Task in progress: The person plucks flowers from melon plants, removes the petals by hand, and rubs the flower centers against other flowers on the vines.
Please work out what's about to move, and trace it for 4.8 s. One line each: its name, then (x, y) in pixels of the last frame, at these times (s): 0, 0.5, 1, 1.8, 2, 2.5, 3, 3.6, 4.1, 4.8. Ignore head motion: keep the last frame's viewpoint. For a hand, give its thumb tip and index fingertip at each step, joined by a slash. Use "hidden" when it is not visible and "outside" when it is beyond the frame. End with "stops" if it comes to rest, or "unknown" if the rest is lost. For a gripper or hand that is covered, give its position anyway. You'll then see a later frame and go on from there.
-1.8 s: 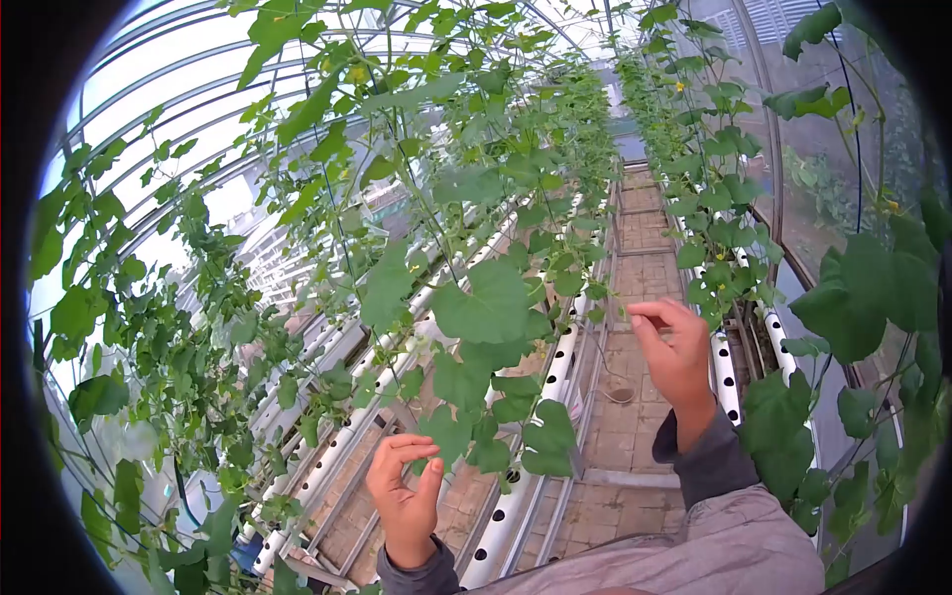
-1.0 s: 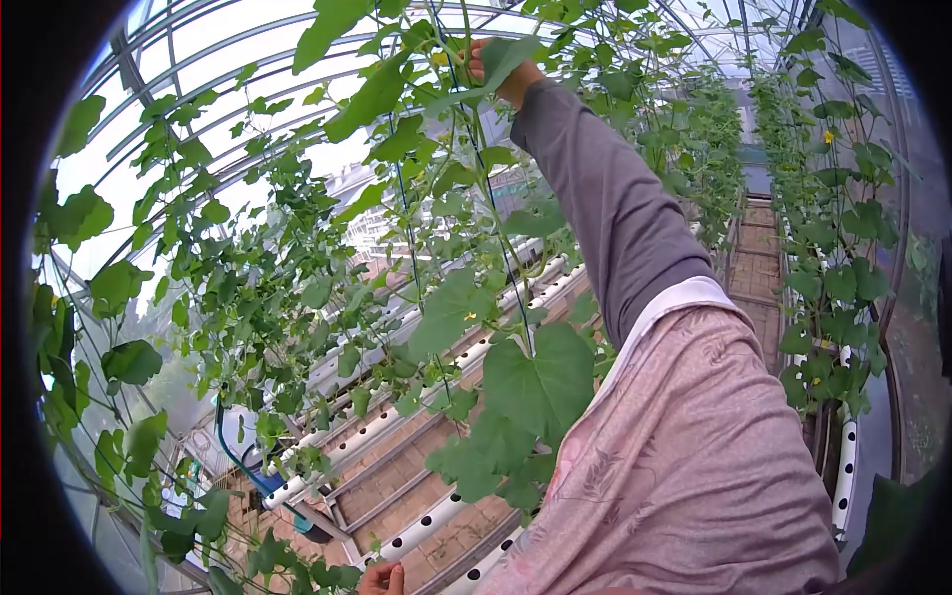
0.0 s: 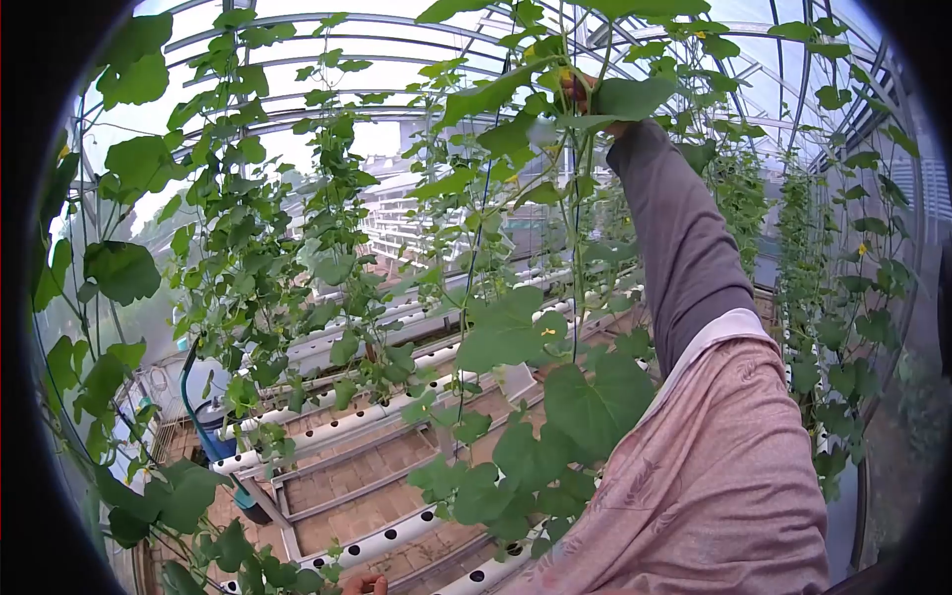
yellow melon flower: (567, 77) (555, 68) (579, 120) (637, 307) (649, 378) (496, 560) (486, 586) outside outside hidden
left hand: (382, 581)/(379, 576) (371, 576)/(366, 572) (361, 590)/(360, 589) outside/(431, 591) outside/(442, 579) (500, 584)/(490, 568) outside/(487, 589) outside unknown
right hand: (579, 71)/(563, 75) (571, 70)/(552, 69) (603, 133)/(601, 131) (728, 175)/(723, 172) (647, 390)/(647, 385) (512, 569)/(512, 562) (511, 588)/(517, 580) outside unknown

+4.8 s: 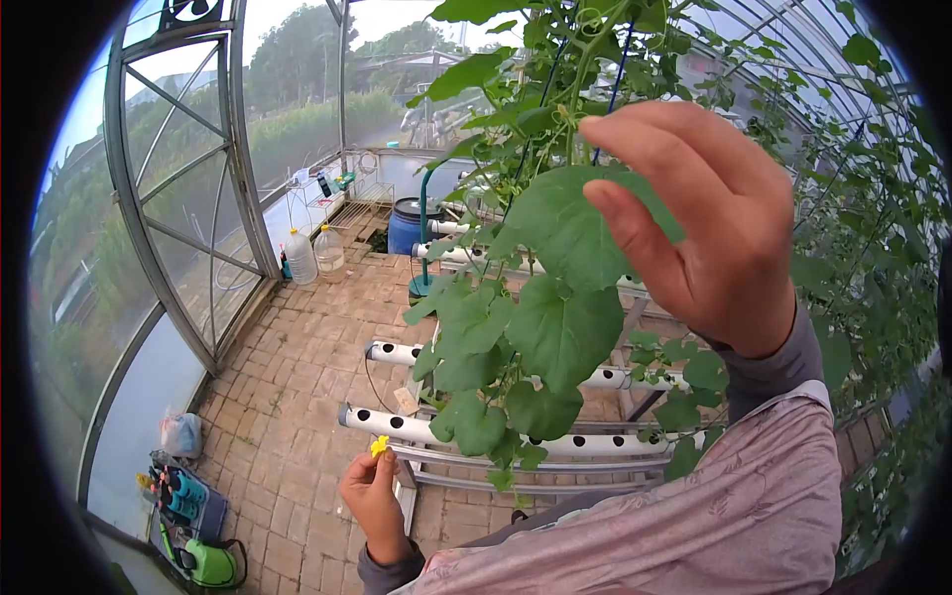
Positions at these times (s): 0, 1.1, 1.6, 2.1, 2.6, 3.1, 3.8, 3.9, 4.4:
yellow melon flower: (379, 446) (639, 403) (651, 386) (655, 383) (656, 393) (657, 395) (645, 396) (652, 396) (645, 391)
left hand: (386, 454)/(388, 454) (628, 415)/(635, 400) (648, 393)/(644, 390) (653, 385)/(650, 387) (655, 389)/(651, 394) (656, 393)/(650, 396) (646, 396)/(642, 396) stops
right hand: (606, 200)/(609, 147) (649, 403)/(639, 405) (664, 390)/(658, 387) (664, 389)/(657, 385) (664, 395)/(658, 396) (668, 388)/(658, 388) (668, 402)/(667, 391) (665, 404)/(663, 394) (655, 394)/(650, 393)

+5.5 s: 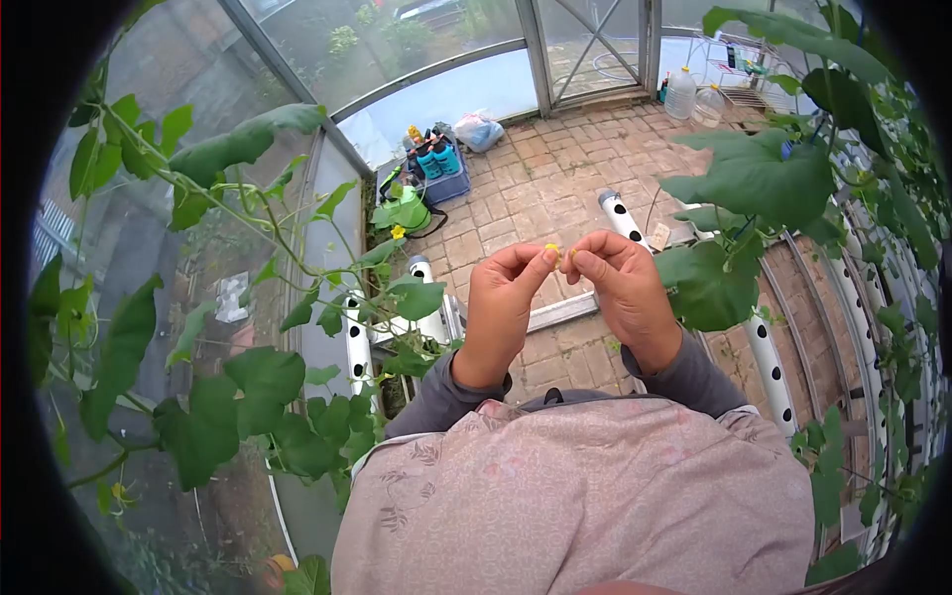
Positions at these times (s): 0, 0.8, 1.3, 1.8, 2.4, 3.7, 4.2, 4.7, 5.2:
yellow melon flower: (553, 250) (410, 409) (222, 453) hidden hidden hidden hidden hidden hidden
left hand: (552, 257)/(555, 255) (423, 412)/(406, 404) outside unknown
right hand: (581, 257)/(573, 255) (424, 403)/(408, 405) (229, 446)/(220, 437) unknown

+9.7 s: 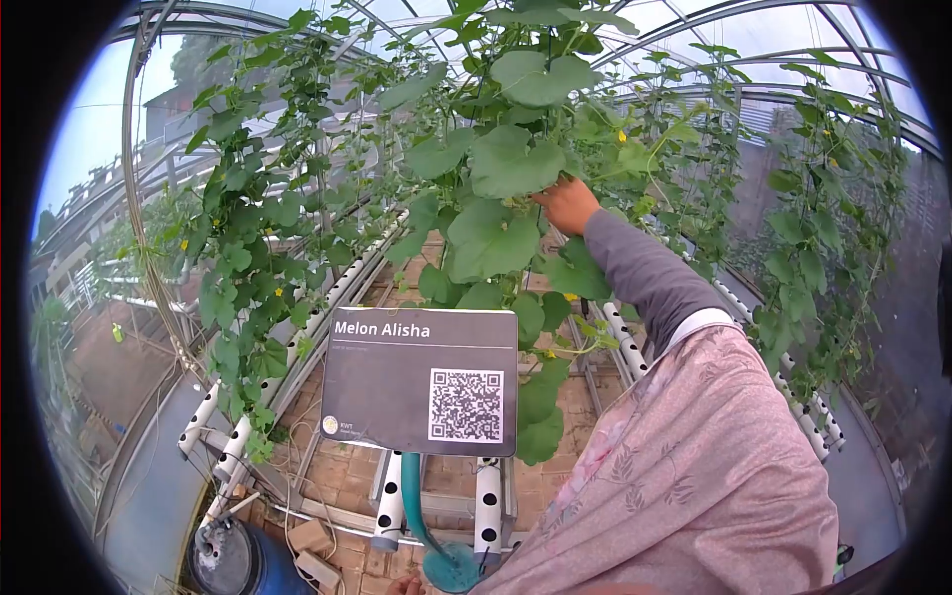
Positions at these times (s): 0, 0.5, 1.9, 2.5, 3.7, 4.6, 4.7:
left hand: (416, 580)/(415, 577) (412, 565)/(412, 563) (552, 535)/(542, 536) (549, 574)/(539, 573) outside (202, 446)/(202, 439) (197, 420)/(196, 413)
right hand: (548, 208)/(538, 197) (580, 211)/(556, 198) (596, 265)/(593, 255) (613, 364)/(610, 354) (360, 545)/(353, 540) (301, 467)/(301, 461) (303, 462)/(304, 455)

